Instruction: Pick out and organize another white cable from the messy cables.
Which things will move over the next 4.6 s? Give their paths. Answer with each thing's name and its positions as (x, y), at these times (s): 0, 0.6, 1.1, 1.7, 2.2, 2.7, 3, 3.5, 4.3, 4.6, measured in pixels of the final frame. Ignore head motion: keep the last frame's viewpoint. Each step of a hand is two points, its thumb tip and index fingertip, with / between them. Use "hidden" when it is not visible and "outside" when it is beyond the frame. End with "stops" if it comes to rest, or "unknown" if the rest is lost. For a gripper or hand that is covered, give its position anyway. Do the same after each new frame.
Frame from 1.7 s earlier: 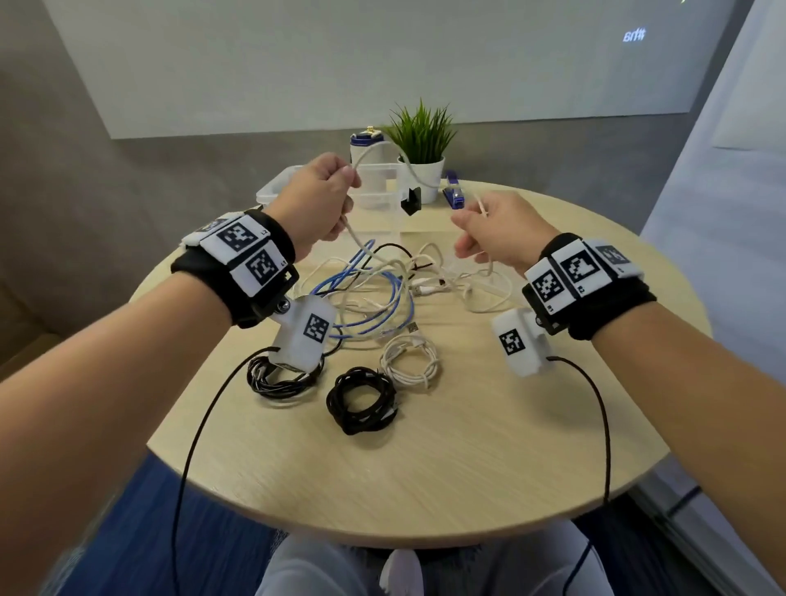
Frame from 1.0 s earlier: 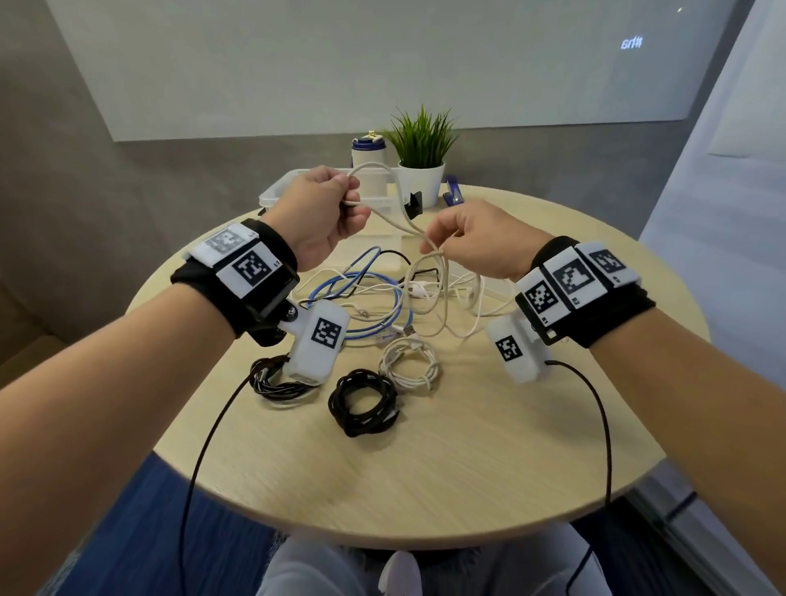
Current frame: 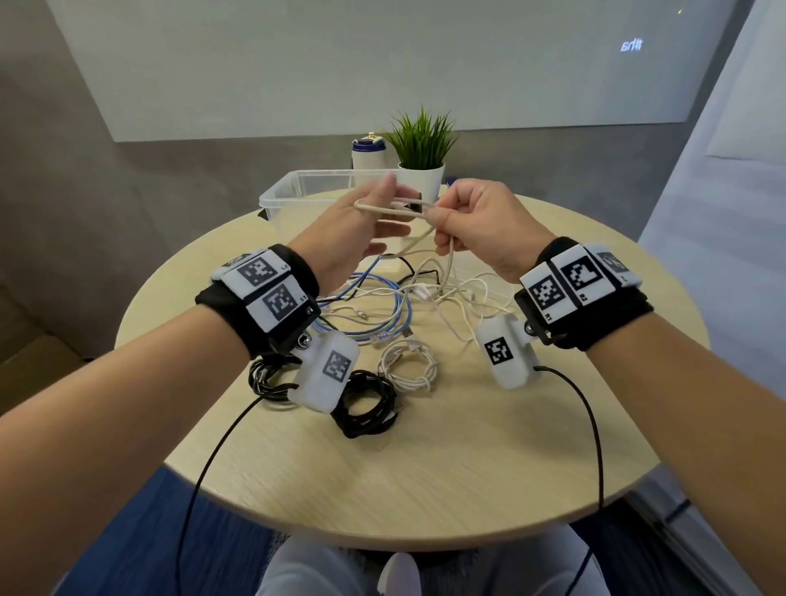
off-white USB cable: (415, 221) (427, 231) (389, 208) (439, 241) (409, 229) (445, 222) (456, 247) (426, 247) (499, 229) (453, 228)
left hand: (391, 173)/(419, 197) (400, 198)/(409, 218) (337, 190)/(352, 206) (413, 277)/(416, 283) (370, 152)/(373, 170) (424, 253)/(421, 273) (436, 288)/(427, 297) (411, 188)/(410, 197) (468, 305)/(468, 317) (444, 206)/(447, 222)
right hand: (426, 214)/(434, 217) (438, 197)/(434, 204) (456, 188)/(460, 219) (482, 157)/(461, 160) (440, 195)/(436, 233) (478, 139)/(461, 165) (470, 161)/(451, 181) (433, 188)/(455, 232) (510, 136)/(492, 159) (470, 181)/(463, 215)

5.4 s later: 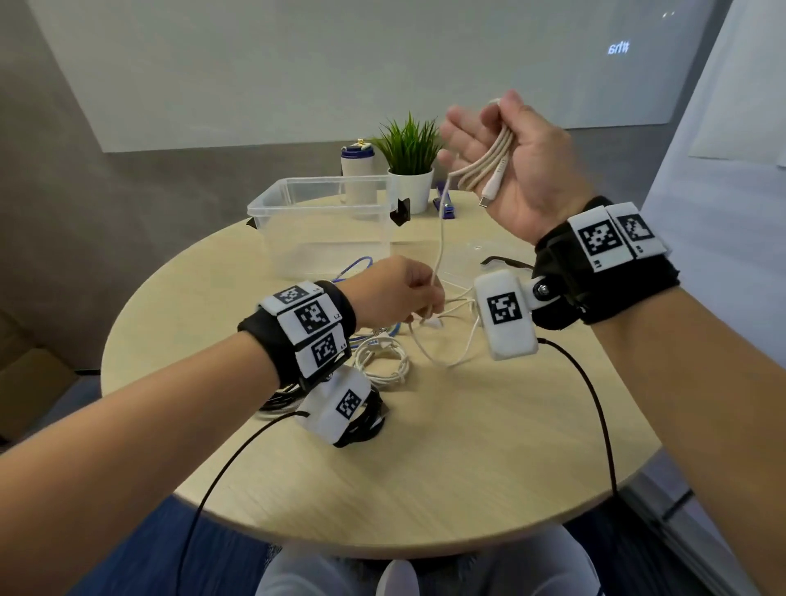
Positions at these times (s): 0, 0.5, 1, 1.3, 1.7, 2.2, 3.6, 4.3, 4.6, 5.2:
off-white USB cable: (476, 175) (448, 208) (444, 221) (418, 242) (407, 247) (404, 228) (393, 241) (383, 253) (392, 256) (397, 248)
left hand: (438, 288)/(437, 307) (432, 216)/(431, 229) (420, 187)/(439, 226) (410, 185)/(401, 231) (399, 190)/(391, 230) (375, 220)/(383, 219) (388, 237)/(389, 247) (368, 214)/(366, 229) (388, 234)/(386, 243) (389, 248)/(377, 237)
right hand: (502, 99)/(478, 121) (452, 186)/(449, 214) (445, 172)/(453, 211) (423, 186)/(424, 200) (404, 216)/(402, 216) (409, 203)/(405, 205) (398, 213)/(393, 202) (384, 226)/(378, 210) (386, 226)/(387, 211) (399, 213)/(391, 228)

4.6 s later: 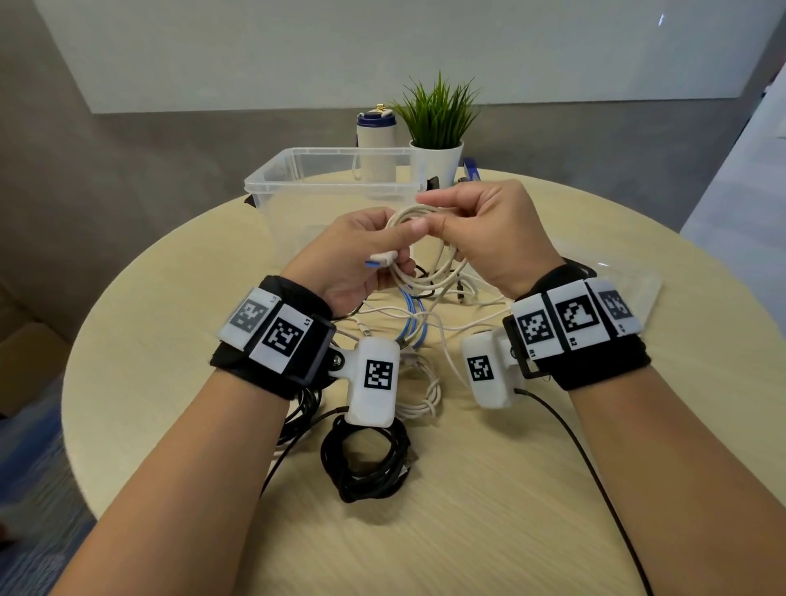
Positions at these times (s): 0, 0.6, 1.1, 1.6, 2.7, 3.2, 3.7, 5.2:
off-white USB cable: (424, 252) (431, 242) (437, 245) (434, 242) (435, 236) (433, 244) (431, 232) (416, 253)
left hand: (421, 223)/(417, 234) (421, 241)/(407, 228) (399, 201)/(393, 211) (393, 203)/(394, 209) (419, 218)/(433, 213) (419, 221)/(411, 243) (410, 197)/(424, 211) (403, 198)/(399, 235)
right hand: (419, 213)/(421, 193) (436, 196)/(425, 216) (440, 177)/(430, 212) (430, 189)/(431, 218) (440, 193)/(424, 208) (434, 200)/(420, 216) (449, 182)/(434, 198) (433, 228)/(416, 226)

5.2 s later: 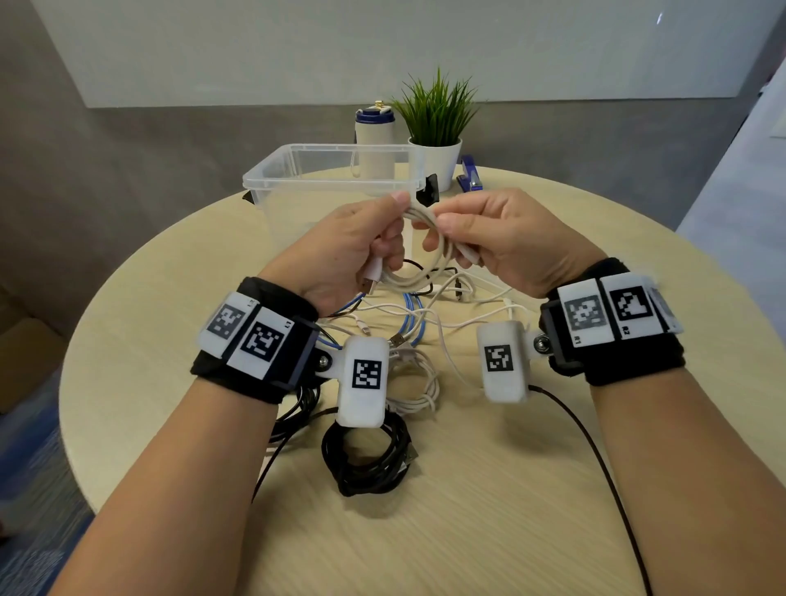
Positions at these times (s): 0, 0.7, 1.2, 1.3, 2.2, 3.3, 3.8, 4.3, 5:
off-white USB cable: (415, 249) (423, 255) (410, 246) (408, 244) (407, 234) (421, 243) (412, 233) (424, 244) (430, 248)
left hand: (402, 195)/(398, 231) (419, 217)/(401, 248) (399, 208)/(396, 238) (394, 203)/(394, 232) (391, 186)/(398, 214) (397, 207)/(405, 213) (385, 199)/(392, 206) (393, 204)/(405, 216) (385, 188)/(402, 193)
right hand: (432, 225)/(415, 223) (456, 195)/(441, 191) (460, 202)/(444, 195) (453, 210)/(444, 199) (426, 227)/(434, 216) (417, 221)/(419, 206) (428, 242)/(417, 202) (432, 238)/(427, 218) (436, 246)/(431, 232)

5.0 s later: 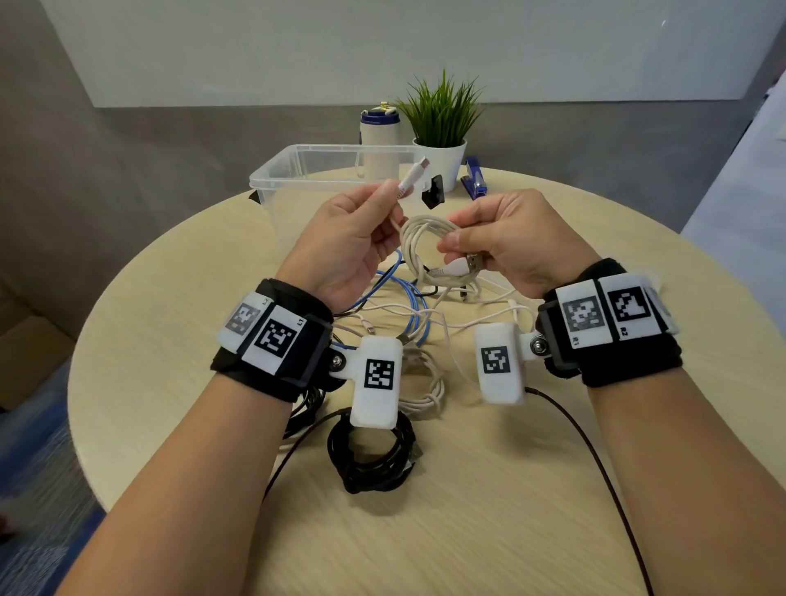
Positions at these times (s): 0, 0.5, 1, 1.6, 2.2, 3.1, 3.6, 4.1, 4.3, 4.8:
off-white USB cable: (436, 248) (441, 265) (436, 264) (431, 254) (434, 263) (416, 228) (423, 252) (420, 237) (421, 233) (427, 242)
left hand: (392, 188)/(409, 194) (421, 242)/(418, 245) (417, 234)/(428, 242) (405, 223)/(409, 236) (417, 249)/(418, 246) (404, 226)/(388, 225) (420, 232)/(412, 224) (407, 212)/(405, 214) (395, 191)/(405, 219) (404, 209)/(404, 235)
right hand: (441, 246)/(437, 232) (439, 237)/(437, 231) (447, 226)/(427, 230) (444, 223)/(431, 207) (439, 233)/(426, 222) (429, 230)/(434, 210) (431, 240)/(429, 221) (449, 229)/(444, 213) (447, 223)/(446, 204) (456, 216)/(453, 212)

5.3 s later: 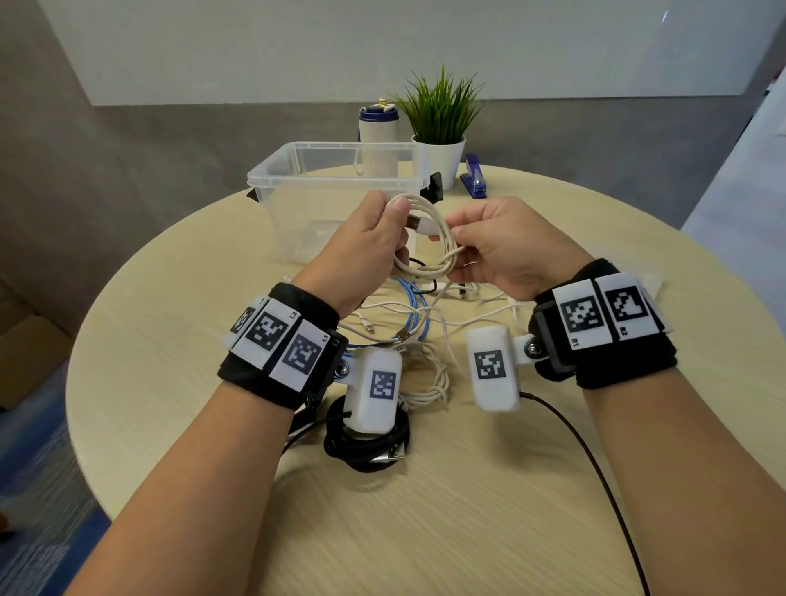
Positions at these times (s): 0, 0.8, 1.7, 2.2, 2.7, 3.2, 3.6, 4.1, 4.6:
off-white USB cable: (424, 237) (416, 239) (422, 255) (425, 234) (408, 233) (421, 222) (421, 229) (420, 236) (419, 240)
left hand: (401, 200)/(410, 223) (387, 223)/(409, 223) (409, 193)/(418, 220) (408, 206)/(417, 207) (382, 208)/(393, 216) (391, 184)/(399, 193) (407, 189)/(422, 195) (405, 187)/(413, 196) (406, 199)/(408, 207)
right hand: (446, 240)/(424, 241) (424, 226)/(419, 208) (412, 235)/(413, 206) (430, 204)/(429, 192) (413, 207)/(413, 195) (451, 184)/(447, 195) (430, 194)/(439, 187) (413, 212)/(409, 199) (416, 222)/(410, 211)

